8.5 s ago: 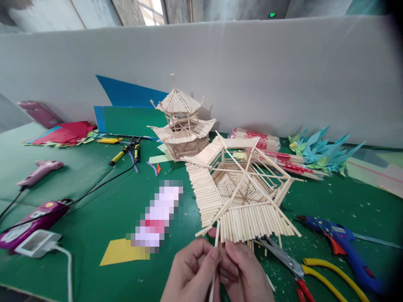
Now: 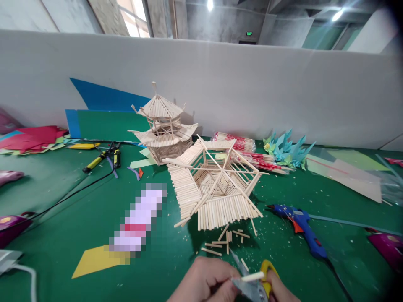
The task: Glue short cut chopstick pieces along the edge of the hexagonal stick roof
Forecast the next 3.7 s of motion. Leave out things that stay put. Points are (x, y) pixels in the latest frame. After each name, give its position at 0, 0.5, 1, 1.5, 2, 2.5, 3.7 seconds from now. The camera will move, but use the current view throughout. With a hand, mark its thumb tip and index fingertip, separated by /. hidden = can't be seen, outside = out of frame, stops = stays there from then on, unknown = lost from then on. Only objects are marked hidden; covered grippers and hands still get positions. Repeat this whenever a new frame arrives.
long wooden chopstick: hidden hidden (221, 256) outside (155, 299) (142, 288) (174, 266)

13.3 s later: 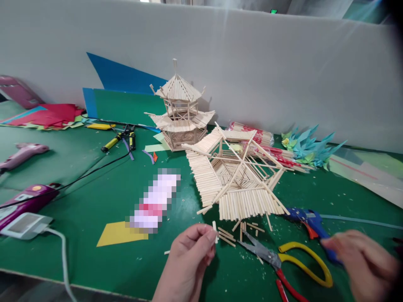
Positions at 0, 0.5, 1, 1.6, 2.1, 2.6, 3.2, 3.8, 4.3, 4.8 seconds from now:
short chopstick piece: (215, 230) (218, 233) (215, 218) (216, 207) stops
left hand: (216, 230)/(214, 239) (218, 233)/(216, 244) (212, 218)/(212, 229) (209, 214)/(216, 219) (210, 212)/(218, 214) (217, 214)/(218, 211) (218, 214)/(216, 222) (220, 217)/(217, 221) (222, 216)/(218, 218) (221, 215)/(219, 218)

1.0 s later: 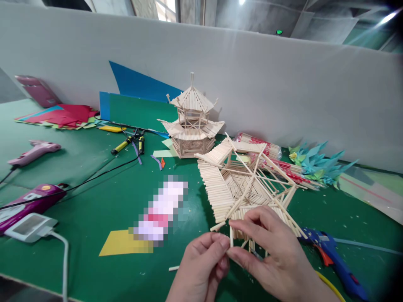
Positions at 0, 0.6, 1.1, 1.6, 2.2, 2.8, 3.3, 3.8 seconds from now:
short chopstick piece: (231, 237) (231, 224) (231, 224) stops
left hand: (229, 237)/(228, 249) (225, 231)/(231, 236) (225, 228)/(232, 231) (232, 231)/(232, 228) (233, 232)/(230, 240) (235, 235)/(232, 240) (239, 234)/(233, 235) (238, 233)/(234, 236)
right hand: (236, 247)/(231, 227) (236, 233)/(230, 215) (243, 236)/(235, 216) (247, 227)/(230, 220) (248, 228)/(232, 221) (249, 225)/(232, 216) (251, 230)/(232, 220) (249, 230)/(232, 226)

